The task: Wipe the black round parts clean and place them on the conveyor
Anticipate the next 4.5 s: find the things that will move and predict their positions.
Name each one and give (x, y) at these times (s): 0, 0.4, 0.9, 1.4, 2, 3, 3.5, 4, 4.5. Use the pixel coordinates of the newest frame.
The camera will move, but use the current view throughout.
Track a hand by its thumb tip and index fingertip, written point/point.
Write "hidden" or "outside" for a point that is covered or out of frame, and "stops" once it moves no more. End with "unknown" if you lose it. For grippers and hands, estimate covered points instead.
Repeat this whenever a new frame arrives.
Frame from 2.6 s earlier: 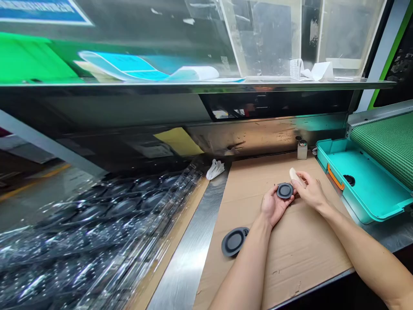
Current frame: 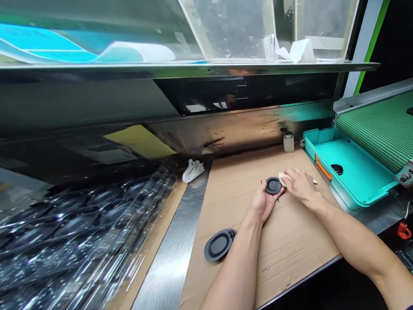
black round part: (274, 185) (268, 185) (262, 185) (269, 187) (277, 192) (279, 193) (271, 190) (275, 192) (281, 193)
beige half-round sponge pad: (284, 178) (288, 176) (278, 193) (287, 194) stops
small white wiping cloth: (314, 181) (314, 181) (314, 181) (287, 174) (281, 184) (283, 182) (285, 180) (279, 185) (284, 186)
left hand: (265, 180)/(274, 178) (260, 182)/(269, 174) (251, 181)/(269, 178) (258, 179)/(275, 181) (269, 176)/(284, 188) (270, 178)/(287, 191) (264, 183)/(280, 185) (267, 181)/(283, 188) (273, 179)/(289, 190)
right hand: (282, 179)/(283, 178) (288, 174)/(289, 171) (283, 181)/(286, 184) (291, 175)/(290, 176) (279, 183)/(279, 184) (280, 184)/(282, 187) (282, 178)/(282, 180) (280, 184)/(278, 187) (283, 186)/(284, 188)

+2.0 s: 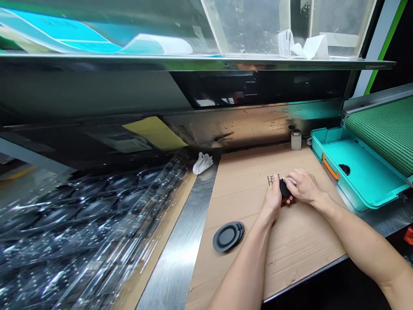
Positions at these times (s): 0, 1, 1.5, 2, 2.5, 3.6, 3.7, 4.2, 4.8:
black round part: (284, 189) (286, 190) (278, 187) (282, 189) (288, 190) (279, 186) (279, 186) (275, 184) (275, 185)
small white wiping cloth: (291, 181) (294, 178) (295, 177) (291, 181) (294, 183) (305, 155) (302, 158) (292, 170) (295, 172)
left hand: (277, 173)/(291, 185) (279, 174)/(294, 188) (271, 179)/(287, 182) (275, 178)/(290, 185) (280, 175)/(296, 188) (270, 177)/(290, 183) (267, 177)/(286, 181) (266, 178)/(283, 178) (266, 181)/(282, 179)
right hand: (287, 180)/(286, 181) (288, 181)/(289, 184) (290, 175)/(289, 177) (287, 181)/(286, 183) (291, 183)/(291, 186) (302, 160)/(299, 161) (303, 158)/(302, 159) (292, 170)/(291, 171) (293, 171)/(293, 173)

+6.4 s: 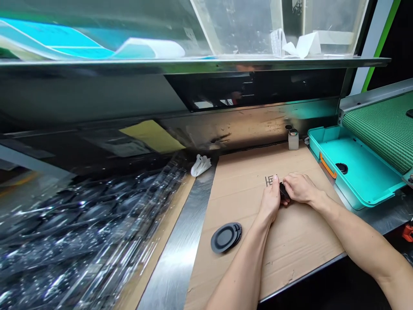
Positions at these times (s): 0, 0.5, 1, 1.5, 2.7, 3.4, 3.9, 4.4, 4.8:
black round part: (283, 192) (284, 191) (272, 186) (271, 186) (272, 181) (274, 180) (277, 181) (277, 181) (272, 189)
beige half-round sponge pad: (296, 190) (296, 190) (296, 190) hidden (282, 179) (289, 175) (288, 175) (287, 174) (288, 179)
small white wiping cloth: hidden hidden (298, 176) hidden (315, 175) stops
left hand: (278, 174)/(288, 193) (279, 174)/(289, 192) (266, 180)/(282, 182) (263, 178)/(280, 179) (265, 178)/(273, 170) (271, 176)/(272, 172) (287, 183)/(267, 162) (288, 183)/(268, 163) (274, 181)/(270, 178)
right hand: (285, 183)/(285, 186) (285, 182)/(285, 187) (294, 174)/(293, 175) (287, 185)/(295, 185) (278, 187)/(276, 176) (288, 182)/(286, 178) stops

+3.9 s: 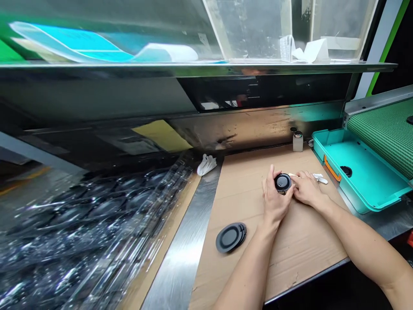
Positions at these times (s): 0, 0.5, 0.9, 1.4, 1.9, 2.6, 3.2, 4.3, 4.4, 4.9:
black round part: (283, 183) (283, 183) (277, 191) (280, 187) (248, 169) stops
black round part: (410, 120) (410, 120) (410, 120) (410, 120) (410, 120) (385, 123) (406, 130) (275, 184) (278, 182) (277, 180)
beige half-round sponge pad: (293, 177) (292, 176) (292, 181) (293, 181) (297, 179) (303, 177) hidden (276, 178) (282, 172) (285, 176)
left hand: (292, 185)/(273, 164) (293, 185)/(274, 165) (279, 183)/(275, 179) (283, 187)/(282, 176) (261, 174)/(249, 166) (369, 130)/(369, 114) (375, 137)/(366, 130) (275, 175)/(282, 173) (275, 175)/(283, 173) (272, 172)/(279, 170)
right hand: (294, 186)/(290, 179) (294, 185)/(290, 179) (292, 185)/(290, 179) (292, 185)/(290, 179) (291, 186)/(291, 183) (287, 189)/(288, 187) (290, 189)/(288, 184) (284, 186)/(279, 178) (285, 185)/(281, 178) (288, 185)/(287, 172)

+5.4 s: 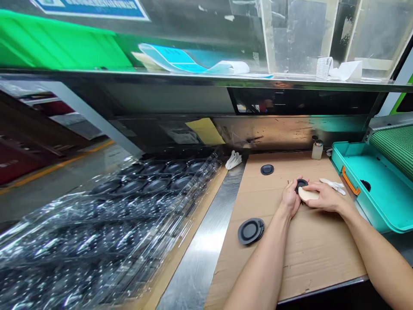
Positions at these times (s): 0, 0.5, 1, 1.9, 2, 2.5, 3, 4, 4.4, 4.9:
black round part: (301, 185) (300, 189) (301, 190) (292, 184) (295, 186) (298, 188) (300, 191) (302, 186) stops
beige half-round sponge pad: (308, 195) (309, 185) (316, 180) (329, 180) stops
small white wiping cloth: (334, 185) (334, 185) (334, 185) (323, 178) (316, 178) (308, 190) (307, 188) (306, 194) stops
left hand: (296, 178)/(301, 177) (297, 178)/(302, 178) (295, 179)/(301, 179) (285, 177)/(293, 175) (288, 177)/(297, 175) (290, 179)/(299, 178) (297, 179)/(306, 179) (299, 180)/(306, 181) (298, 180)/(307, 182) (295, 179)/(304, 178)
right hand: (309, 199)/(301, 189) (309, 193)/(302, 181) (305, 190)/(302, 179) (324, 180)/(322, 180) (316, 182)/(313, 179) (309, 191)/(305, 190) (305, 187)/(301, 184) (302, 193)/(299, 194) (303, 192)/(299, 193) (302, 197)/(300, 197)

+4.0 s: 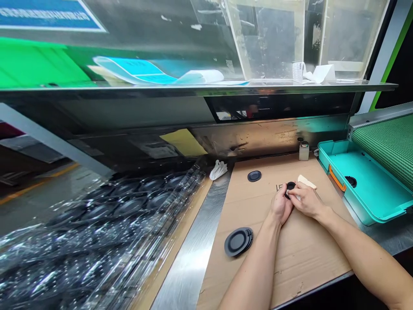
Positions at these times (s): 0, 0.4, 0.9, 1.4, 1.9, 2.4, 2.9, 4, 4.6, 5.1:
black round part: (290, 188) (291, 187) (288, 188) (289, 186) (293, 193) (292, 191) (290, 190) (279, 185) (291, 191) (294, 195)
small white wiping cloth: (294, 195) (295, 196) (292, 197) (289, 196) (296, 185) (302, 189) (300, 189) (310, 181) (300, 183) hidden
left hand: (286, 182)/(294, 182) (286, 182)/(295, 183) (283, 182)/(292, 179) (278, 181)/(290, 176) (288, 183)/(298, 182) (286, 183)/(294, 182) (283, 183)/(292, 181) (272, 181)/(281, 177) (287, 180)/(298, 188) (290, 181)/(301, 193)
right hand: (291, 194)/(288, 196) (292, 194)/(288, 195) (291, 199)/(289, 199) (288, 196)/(285, 196) (297, 186)/(295, 185) (299, 187)/(298, 186) (296, 191)/(293, 192) (307, 175)/(307, 177) (299, 186)/(296, 190) (297, 187)/(299, 191)

